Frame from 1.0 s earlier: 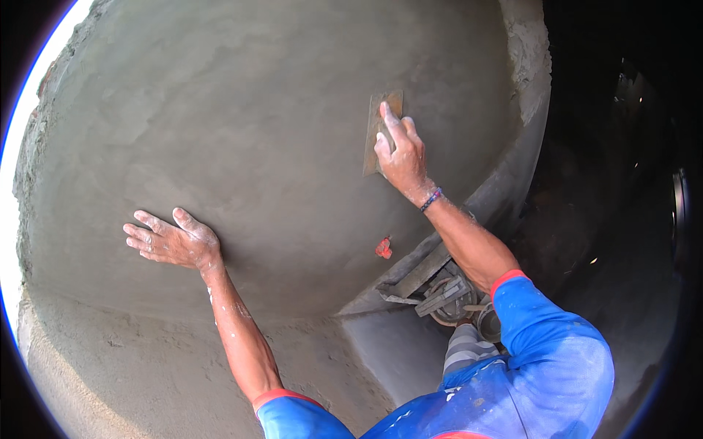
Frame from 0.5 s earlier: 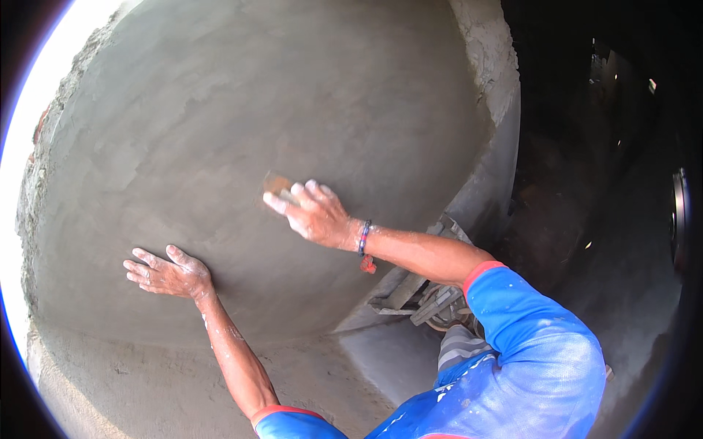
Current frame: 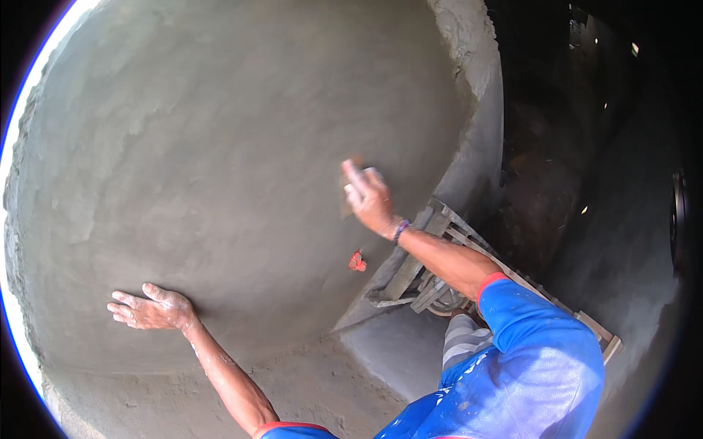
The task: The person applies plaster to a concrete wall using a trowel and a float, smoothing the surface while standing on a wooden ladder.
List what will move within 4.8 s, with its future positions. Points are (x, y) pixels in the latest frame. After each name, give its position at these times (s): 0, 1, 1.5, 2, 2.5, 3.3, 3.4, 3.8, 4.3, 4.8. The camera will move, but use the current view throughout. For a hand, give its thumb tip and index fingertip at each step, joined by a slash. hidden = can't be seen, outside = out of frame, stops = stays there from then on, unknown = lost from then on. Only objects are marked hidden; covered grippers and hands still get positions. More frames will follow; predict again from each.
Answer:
rusty rectangular finishing trowel: (354, 187) (427, 152) (339, 46) (350, 69) (345, 133) (318, 109) (341, 132) (316, 92) (303, 129) (255, 60)
right hand: (351, 188)/(348, 160) (424, 145)/(432, 130) (348, 76)/(358, 44) (362, 82)/(366, 55) (355, 148)/(352, 121) (328, 124)/(310, 95) (342, 147)/(328, 120) (320, 109)/(304, 77) (309, 152)/(297, 121) (253, 74)/(236, 41)

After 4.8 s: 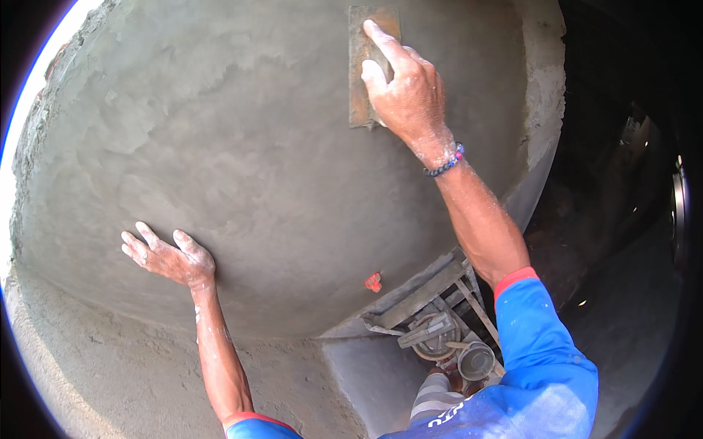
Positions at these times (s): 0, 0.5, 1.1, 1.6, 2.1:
rusty rectangular finishing trowel: (373, 66) (380, 55) (406, 80) (387, 63) (287, 20)
right hand: (366, 77)/(363, 40) (387, 64)/(367, 31) (407, 80)/(396, 42) (384, 60)/(371, 24) (289, 17)/outside

